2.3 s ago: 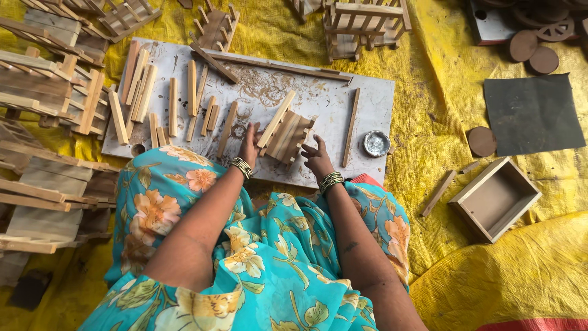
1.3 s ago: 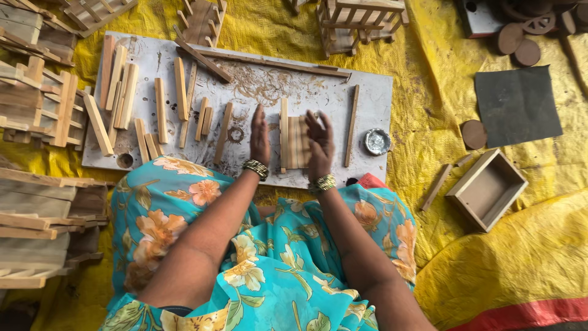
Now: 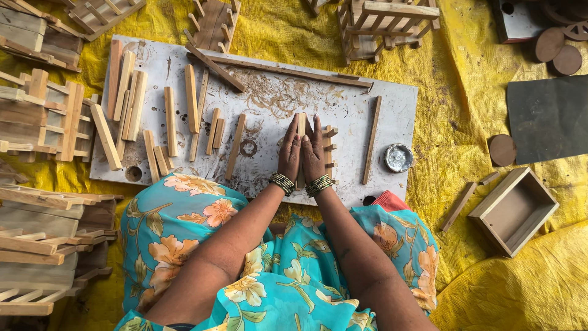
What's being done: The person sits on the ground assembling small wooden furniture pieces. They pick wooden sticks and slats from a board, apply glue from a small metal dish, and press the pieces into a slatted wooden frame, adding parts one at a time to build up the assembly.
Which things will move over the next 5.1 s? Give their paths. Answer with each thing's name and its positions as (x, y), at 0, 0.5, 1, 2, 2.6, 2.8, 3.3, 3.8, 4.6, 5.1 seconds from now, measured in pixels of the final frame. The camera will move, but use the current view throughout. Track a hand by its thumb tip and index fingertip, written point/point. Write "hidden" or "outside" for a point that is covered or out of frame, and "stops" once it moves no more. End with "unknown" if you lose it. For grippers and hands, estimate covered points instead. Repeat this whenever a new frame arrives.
slatted wooden frame with one top rail: (314, 150) (314, 150) (314, 150) (314, 152) (314, 153) (315, 153) (314, 153) (312, 164) stops
left hand: (298, 134)/(295, 113) (299, 133)/(296, 112) (299, 132)/(293, 111) (298, 130)/(292, 108) (304, 129)/(307, 112) (303, 130)/(307, 111) (305, 126)/(300, 103) (252, 132)/(239, 114) (250, 130)/(240, 115) (253, 134)/(247, 119)
right hand: (305, 135)/(316, 113) (304, 134)/(316, 113) (304, 135)/(322, 112) (306, 138)/(321, 115) (298, 167)/(327, 134) (298, 167)/(326, 135) (298, 164)/(326, 133) (364, 139)/(379, 119) (341, 159)/(363, 118) (338, 170)/(339, 130)

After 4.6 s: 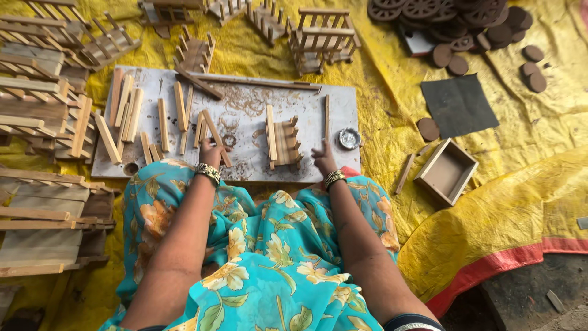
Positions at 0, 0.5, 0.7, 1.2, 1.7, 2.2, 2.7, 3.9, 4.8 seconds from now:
brown wooden stick: (216, 138) (221, 141) (219, 143) (224, 143) (226, 145) (231, 145) (229, 146) (231, 148) (236, 145)
left hand: (227, 135)/(219, 125) (230, 139)/(224, 129) (228, 140)/(222, 134) (230, 143)/(227, 138) (232, 146)/(228, 142) (236, 148)/(233, 142) (235, 149)/(231, 143) (236, 151)/(232, 144) (242, 147)/(239, 141)
right hand: (306, 154)/(319, 121) (305, 165)/(302, 134) (314, 156)/(312, 132) (350, 134)/(346, 116) (341, 157)/(353, 143) (343, 161)/(346, 154) (332, 152)/(338, 137) (342, 152)/(339, 142) (313, 144)/(308, 121)

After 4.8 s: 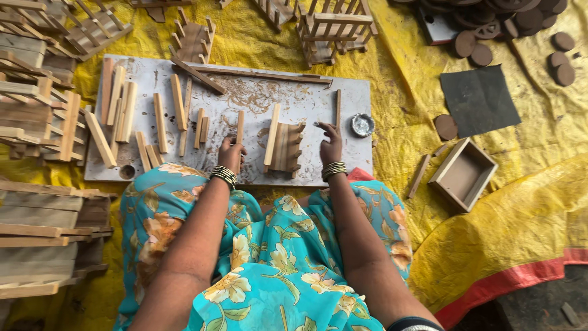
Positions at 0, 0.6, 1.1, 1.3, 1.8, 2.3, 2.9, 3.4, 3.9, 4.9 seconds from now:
right hand: (321, 139)/(316, 114) (322, 149)/(307, 127) (323, 148)/(312, 123) (322, 147)/(307, 123) (323, 145)/(313, 121) (317, 154)/(300, 127) (317, 153)/(303, 132) (316, 152)/(302, 133) (315, 156)/(302, 137) (314, 158)/(300, 142)

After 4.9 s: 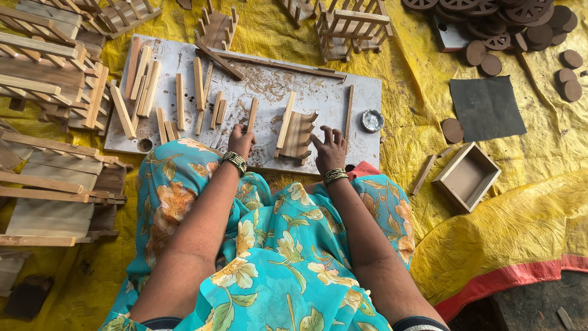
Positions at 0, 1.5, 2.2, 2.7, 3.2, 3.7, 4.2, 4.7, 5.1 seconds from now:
right hand: (322, 152)/(310, 135) (324, 152)/(309, 141) (307, 151)/(317, 117) (377, 134)/(377, 115) (361, 135)/(368, 128) (369, 133)/(371, 118) (341, 144)/(333, 124) (321, 162)/(300, 140) (322, 161)/(299, 141)

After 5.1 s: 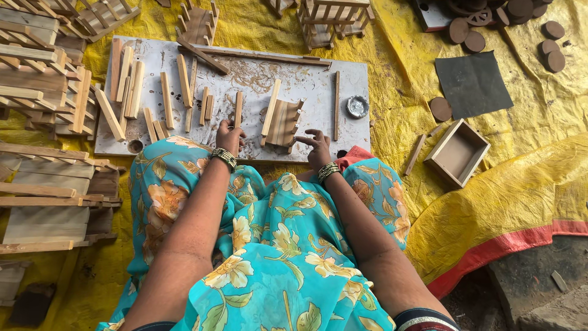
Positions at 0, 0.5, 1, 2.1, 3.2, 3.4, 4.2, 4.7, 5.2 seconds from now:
left hand: (245, 123)/(238, 116) (244, 123)/(239, 115) (244, 123)/(239, 115) (241, 124)/(236, 115) (243, 136)/(239, 130) (244, 135)/(241, 130) (247, 126)/(242, 119) stops
right hand: (315, 150)/(290, 132) (312, 152)/(288, 133) (307, 153)/(293, 128) (335, 127)/(328, 101) (339, 124)/(341, 113) (337, 124)/(341, 116) (339, 133)/(332, 114) (317, 145)/(296, 134) (314, 149)/(293, 133)

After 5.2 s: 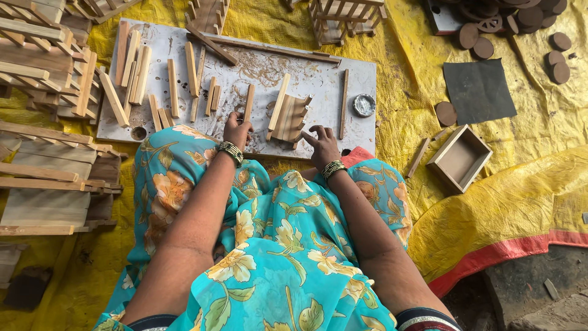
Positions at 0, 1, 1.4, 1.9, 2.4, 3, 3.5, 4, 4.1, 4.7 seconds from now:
brown wooden stick: (247, 114) (246, 113) (245, 113) (247, 114) (255, 117) (237, 112) (230, 106) (234, 107) (232, 105) (226, 100)
left hand: (253, 117)/(248, 110) (252, 118)/(246, 111) (251, 117)/(246, 112) (259, 111)/(251, 102) (265, 115)/(262, 106) (246, 109)/(237, 104) (239, 105)/(230, 99) (243, 102)/(235, 99) (237, 100)/(231, 97) (230, 98)/(229, 98)
right hand: (317, 147)/(298, 129) (312, 149)/(297, 140) (315, 146)/(297, 137) (311, 136)/(319, 104) (293, 139)/(306, 106) (305, 134)/(318, 107) (361, 116)/(379, 108) (466, 180)/(487, 184) (453, 158)/(459, 152) (390, 135)/(416, 125)

